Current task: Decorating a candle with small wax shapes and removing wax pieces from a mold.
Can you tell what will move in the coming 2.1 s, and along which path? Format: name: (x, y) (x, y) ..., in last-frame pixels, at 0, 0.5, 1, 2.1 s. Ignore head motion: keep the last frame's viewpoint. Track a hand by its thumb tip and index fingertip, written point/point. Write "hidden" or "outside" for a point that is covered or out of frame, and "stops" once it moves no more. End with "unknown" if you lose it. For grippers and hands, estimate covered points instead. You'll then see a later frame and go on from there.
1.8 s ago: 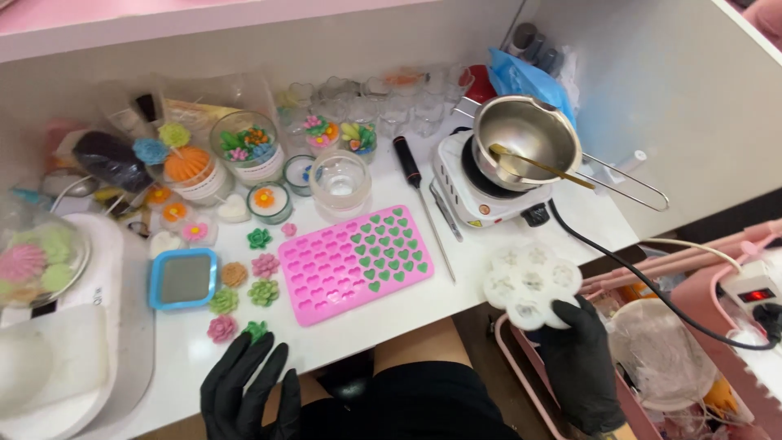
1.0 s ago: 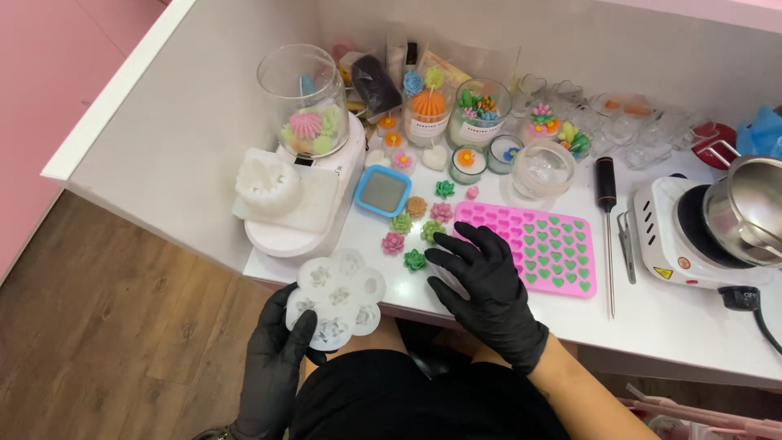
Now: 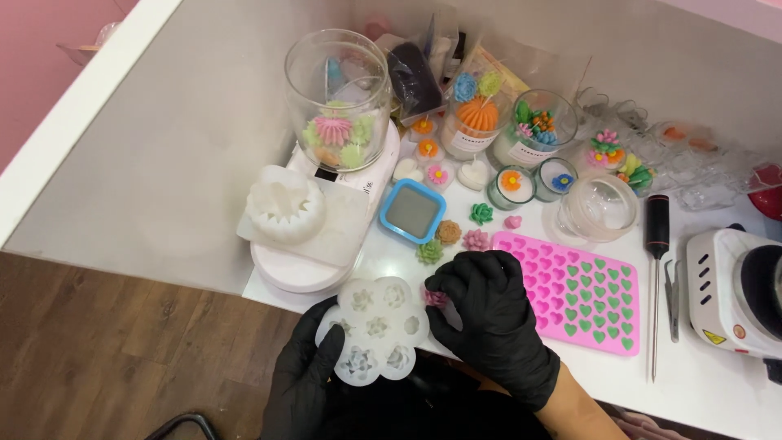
white flower-shaped silicone mold: (374, 328) (383, 329) (388, 325) (412, 297)
pink wax succulent: (435, 297) (476, 212) (462, 211) (462, 211)
light green wax succulent: (429, 252) (429, 252) (433, 255) (439, 267)
left hand: (337, 330)/(338, 301) (349, 326)/(354, 297) (371, 336)/(355, 292) (390, 300)/(371, 266)
right hand: (437, 311)/(433, 283) (474, 228)/(483, 209) (436, 266)/(449, 242) (650, 400)/(654, 380)

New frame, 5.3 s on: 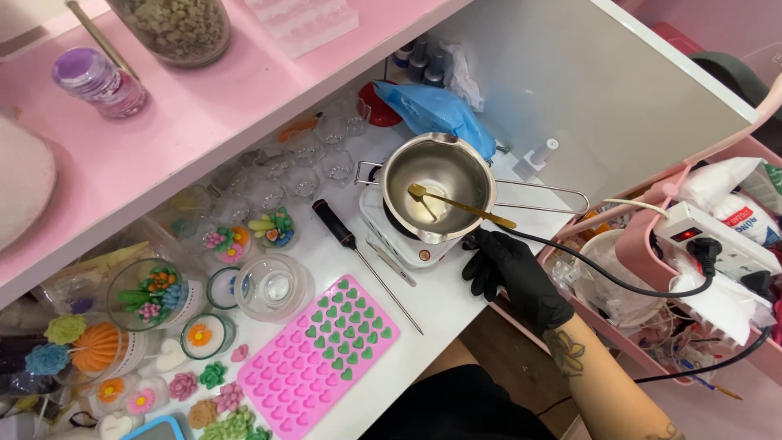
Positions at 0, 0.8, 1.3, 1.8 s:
right hand: (487, 237)/(467, 247) outside outside outside

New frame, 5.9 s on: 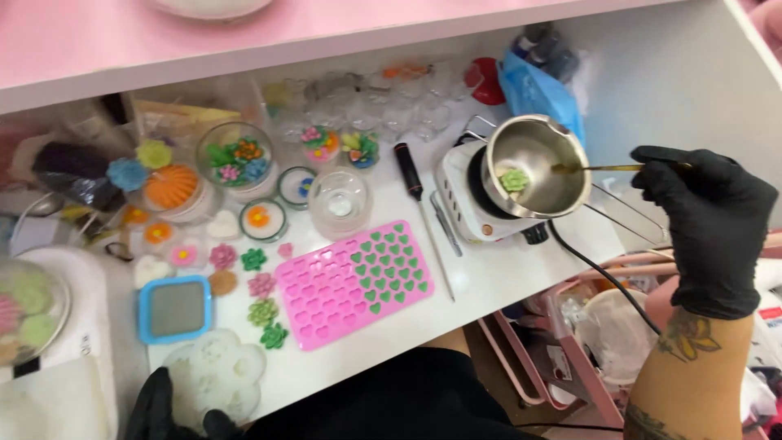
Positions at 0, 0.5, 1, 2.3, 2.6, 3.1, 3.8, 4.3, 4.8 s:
white flower-shaped silicone mold: hidden hidden hidden (214, 347) (219, 364) stops
pink silicone heart mold: (354, 284) (354, 284) (354, 284) (401, 270) (414, 282) (414, 329) (383, 353) (384, 364) (376, 356)
long gold spoon: (617, 167) (630, 175) (591, 179) stops
small green wax heart: hidden hidden hidden hidden hidden hidden (405, 272) (408, 249) (410, 229)
right hand: (656, 168)/(648, 155) (686, 178)/(678, 158) (687, 227)/(676, 210) (450, 262)/(461, 239) (471, 256)/(464, 237) (458, 272)/(437, 260) (419, 281)/(393, 272) (404, 306)/(389, 283) (404, 242)/(396, 224)

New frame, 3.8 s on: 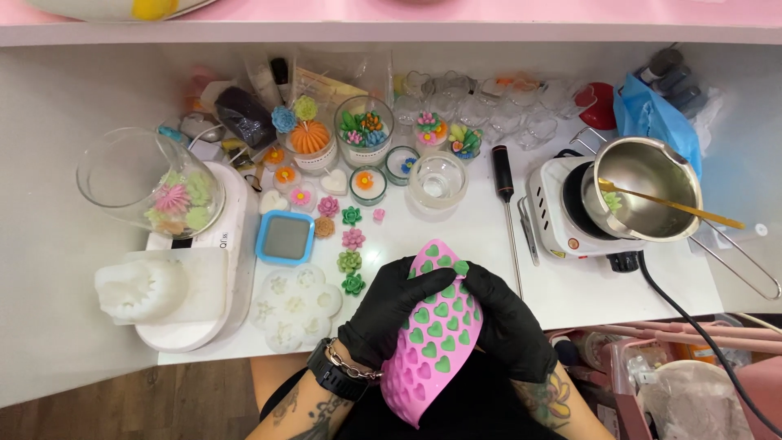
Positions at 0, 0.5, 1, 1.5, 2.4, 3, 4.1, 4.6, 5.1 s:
pink silicone heart mold: (434, 332) (433, 344) (427, 334) (435, 337) (448, 334) (442, 336) (449, 339) (453, 328) (462, 302)
small green wax heart: (461, 266) (465, 247) (469, 230) (461, 226) stops
small green wax heart: hidden hidden hidden hidden (453, 251) (492, 228) (484, 224) stops
left hand: (448, 276)/(455, 267) (443, 286)/(447, 279) (434, 271)/(436, 263) (445, 274)/(445, 263) (440, 257)/(441, 255) (447, 263)/(440, 263) (453, 262)/(446, 271) (459, 261)/(454, 260) (458, 255)/(454, 261)
right hand: (474, 276)/(449, 266) (458, 296)/(446, 272) (462, 240)/(457, 221) (464, 269)/(457, 250) (472, 274)/(455, 251) (492, 238)/(489, 223) (477, 271)/(469, 261) (478, 265)/(462, 256) (464, 248)/(456, 232)

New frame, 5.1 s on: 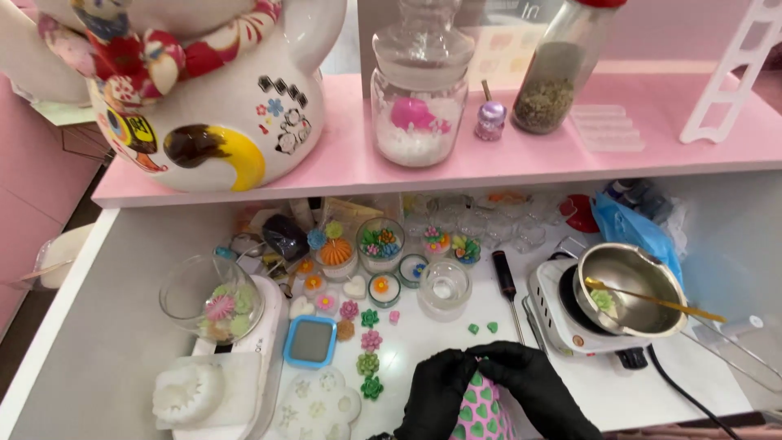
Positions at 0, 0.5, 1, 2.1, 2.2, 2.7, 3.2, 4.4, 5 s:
pink silicone heart mold: (480, 412) (455, 439) (461, 426) (472, 428) (473, 427) (475, 423) (473, 419) (474, 429) (472, 434)
small green wax heart: (479, 359) (492, 327) (480, 314) stops
left hand: (472, 362)/(470, 368) (444, 359)/(444, 356) (445, 358)/(455, 351) (457, 377)/(453, 362) (455, 373)/(451, 359) (483, 389)/(466, 359) (462, 366)/(451, 350) (469, 395)/(467, 387) (465, 390)/(458, 377)
right hand: (478, 354)/(469, 338) (489, 337)/(488, 320) (494, 353)/(486, 332) (478, 383)/(478, 361) (481, 386)/(479, 364) (489, 385)/(486, 366) (484, 388)/(481, 359) (486, 381)/(489, 359) (482, 400)/(477, 373)

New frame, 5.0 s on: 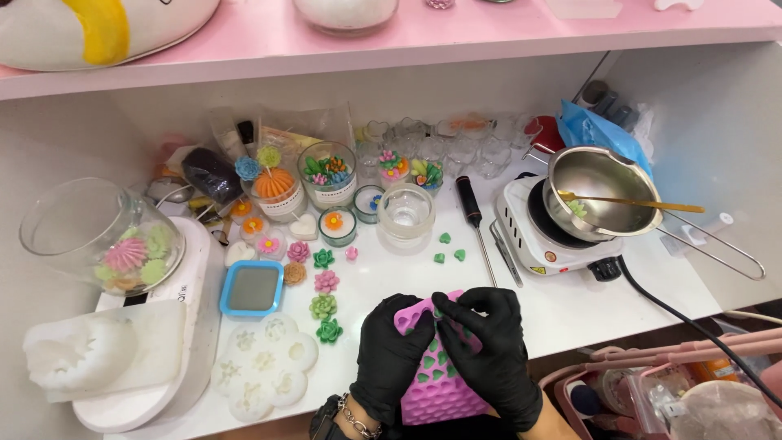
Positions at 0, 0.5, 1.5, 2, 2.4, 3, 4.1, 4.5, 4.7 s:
small green wax heart: hidden (442, 301) (443, 250) stops
small green wax heart: hidden hidden hidden hidden hidden (440, 305) (443, 261) stops
left hand: (431, 318)/(422, 308) (427, 322)/(419, 301) (434, 315)/(431, 304) (441, 320)/(429, 300) (438, 321)/(431, 322) (429, 314)/(429, 304) (424, 308)/(422, 299) (421, 309)/(421, 297) (415, 309)/(416, 295)
right hand: (448, 325)/(441, 296) (441, 313)/(434, 291) (441, 309)/(446, 293) (462, 308)/(453, 296) (459, 308)/(445, 290) (441, 319)/(437, 291) (445, 308)/(440, 286) (436, 303)/(445, 287) (444, 311)/(443, 290)

